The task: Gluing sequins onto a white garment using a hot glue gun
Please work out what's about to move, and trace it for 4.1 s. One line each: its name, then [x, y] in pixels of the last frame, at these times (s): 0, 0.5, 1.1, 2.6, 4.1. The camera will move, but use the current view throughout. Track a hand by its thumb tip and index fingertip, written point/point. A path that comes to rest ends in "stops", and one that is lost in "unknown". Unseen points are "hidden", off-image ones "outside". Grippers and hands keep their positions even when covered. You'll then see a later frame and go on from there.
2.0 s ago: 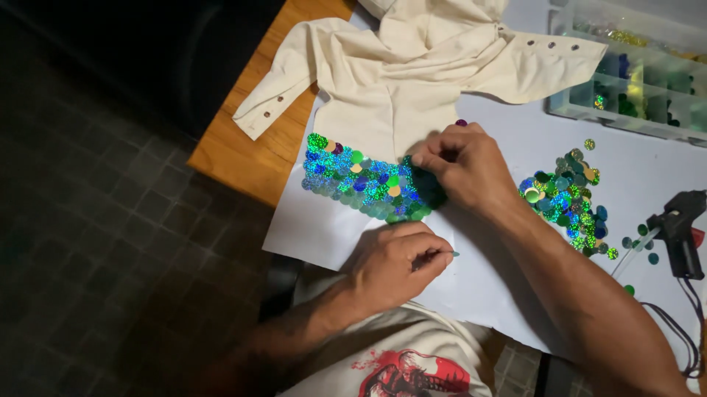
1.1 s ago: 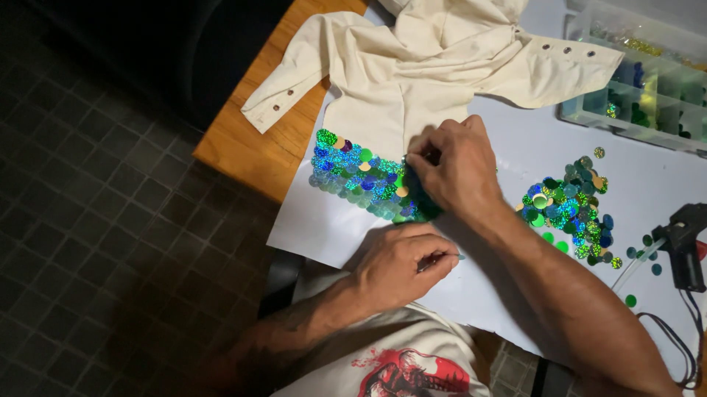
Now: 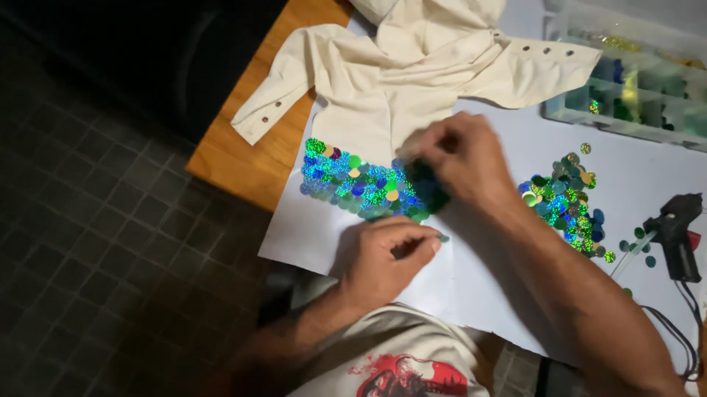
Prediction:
blue-green round sequin: [443, 238] [435, 217] [428, 169] [407, 159] hidden
left hand: [437, 238]/[440, 234] [428, 225]/[431, 217] [423, 218]/[427, 208] [426, 224]/[430, 207] [443, 206]/[441, 196]
right hand: [417, 148]/[426, 150] [449, 214]/[450, 211] [434, 173]/[436, 177] [463, 175]/[465, 189] [467, 227]/[479, 212]

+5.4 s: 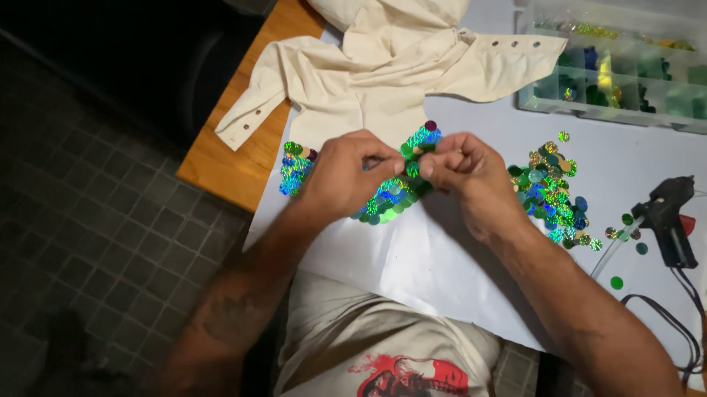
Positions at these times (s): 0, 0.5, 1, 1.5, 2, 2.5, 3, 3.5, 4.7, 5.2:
black hot glue gun: [666, 210] [666, 210] [666, 210] [666, 210] [666, 210] [666, 210] [666, 210] [666, 210] [662, 215] [511, 155]
green glitter sequin: [412, 169] [391, 155] [384, 155] [385, 156] [390, 161] [392, 161] [389, 158] [389, 158] hidden hidden
left hand: [392, 160]/[397, 154] [349, 152]/[369, 148] [349, 156]/[371, 156] [349, 157]/[372, 155] [347, 161]/[384, 159] [352, 154]/[387, 159] [323, 149]/[382, 129] [322, 157]/[367, 130] [424, 259]/[425, 264] [437, 265]/[409, 270]
right hand: [420, 169]/[438, 147] [397, 157]/[408, 137] [400, 148]/[408, 136] [404, 149]/[407, 134] [503, 155]/[518, 145] [598, 194]/[622, 189] [477, 199]/[458, 183] [410, 186]/[394, 168] [656, 251]/[682, 214] [495, 174]/[508, 201]

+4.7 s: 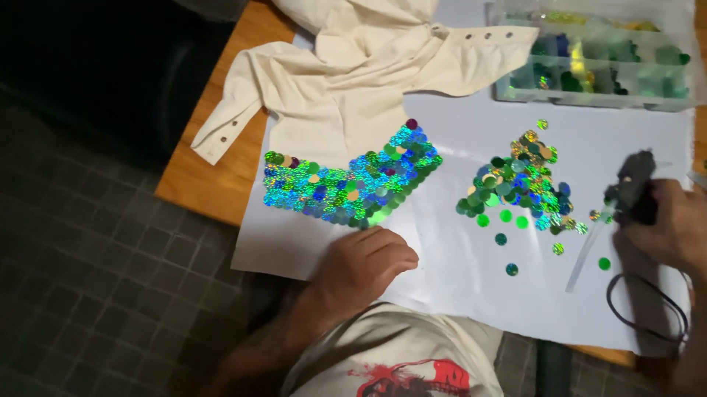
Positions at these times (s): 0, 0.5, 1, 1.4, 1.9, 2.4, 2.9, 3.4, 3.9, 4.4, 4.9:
black hot glue gun: [634, 190] [482, 148] [400, 140] [396, 142] [401, 138] [408, 133] [415, 125] [425, 115] [422, 118] [404, 133] [409, 131]
left hand: [409, 260]/[409, 264] [422, 263]/[395, 272] stops
right hand: [631, 225]/[652, 187] [469, 168]/[485, 193] [396, 144]/[444, 172] [393, 144]/[433, 175] [400, 141]/[440, 172] [406, 135]/[449, 166] [410, 129]/[437, 163] [424, 119]/[452, 153] [419, 124]/[448, 157] [402, 140]/[446, 169] [405, 137]/[449, 166]

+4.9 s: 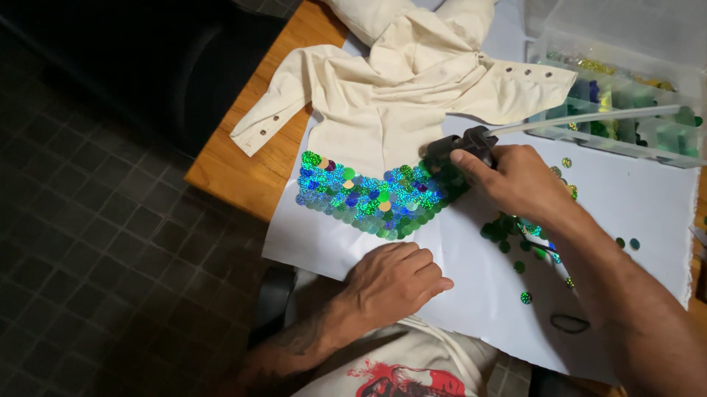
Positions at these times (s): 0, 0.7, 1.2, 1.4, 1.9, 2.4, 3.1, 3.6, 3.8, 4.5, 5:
black hot glue gun: [461, 149] [616, 184] [626, 229] stops
green round sequin: hidden hidden hidden hidden [544, 199] [520, 213] [504, 224] [469, 217] [463, 220] [447, 225] [426, 158]
left hand: [451, 281]/[426, 282] [455, 281]/[432, 287] [498, 239]/[491, 223] [520, 221]/[518, 200] [532, 202]/[527, 202] [516, 223]/[507, 206] [486, 227]/[486, 224] [463, 229]/[460, 223] [461, 237]/[456, 229] [435, 235]/[440, 238] [426, 245]/[429, 249]
right hand: [455, 154]/[493, 189] [605, 215]/[629, 176] [631, 274]/[643, 218] [570, 228]/[571, 204] [548, 207]/[544, 204] [519, 215]/[510, 215] [508, 225]/[510, 228] [466, 215]/[467, 210] [463, 218]/[461, 216] [453, 221]/[457, 229] [430, 162]/[432, 167]

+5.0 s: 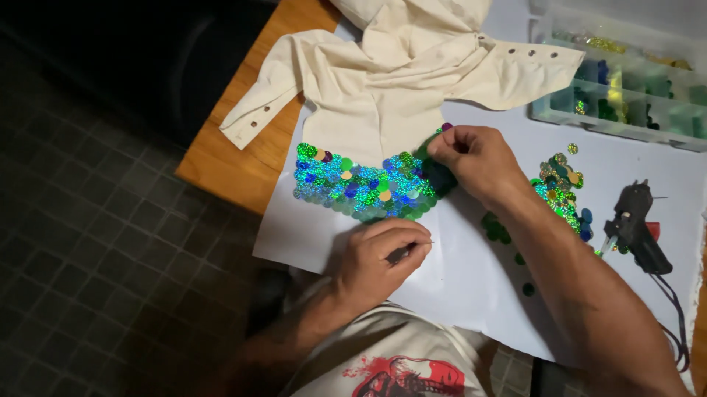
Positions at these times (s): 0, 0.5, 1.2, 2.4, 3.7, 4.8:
green round sequin: [426, 147] [412, 150] [408, 152] [424, 150] hidden hidden
gold round sequin: hidden hidden hidden [434, 209] [419, 144] [415, 146]
left hand: [425, 238]/[428, 243] [423, 234]/[425, 240] [419, 233]/[420, 226] [426, 228]/[425, 212] [418, 229]/[421, 228] [416, 229]/[421, 230]
right hand: [430, 151]/[433, 156] [421, 148]/[425, 154] [420, 145]/[427, 150] [436, 208]/[435, 218] [424, 148]/[429, 153] [413, 147]/[433, 148]

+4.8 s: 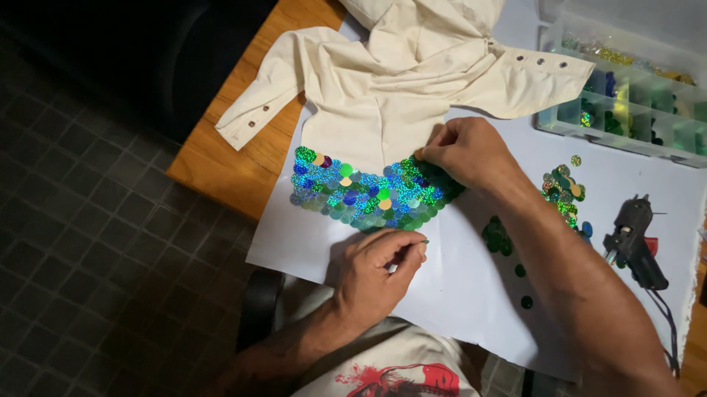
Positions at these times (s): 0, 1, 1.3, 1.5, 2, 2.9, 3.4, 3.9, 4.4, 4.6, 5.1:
green glitter sequin: [424, 241] [429, 240] [424, 234] [424, 231] [427, 224] [440, 195] [429, 149] stops
gold round sequin: hidden hidden hidden hidden hidden hidden hidden hidden [414, 227] [419, 229] [431, 240]
left hand: [420, 243]/[424, 245] [422, 243]/[427, 242] [419, 240]/[421, 231] [418, 237]/[419, 226] [422, 236]/[421, 227] [417, 242]/[421, 240] [425, 246]/[424, 248] [422, 243]/[423, 244] [407, 227]/[413, 213] [412, 232]/[417, 213] [425, 239]/[426, 218]
right hand: [417, 155]/[438, 157] [446, 179]/[423, 153] [462, 179]/[438, 158] [437, 236]/[436, 228] [433, 225]/[433, 226] [445, 195]/[446, 198] [437, 142]/[436, 154] [438, 147]/[442, 147] [439, 181]/[448, 178] [427, 231]/[429, 227] [436, 245]/[446, 243]

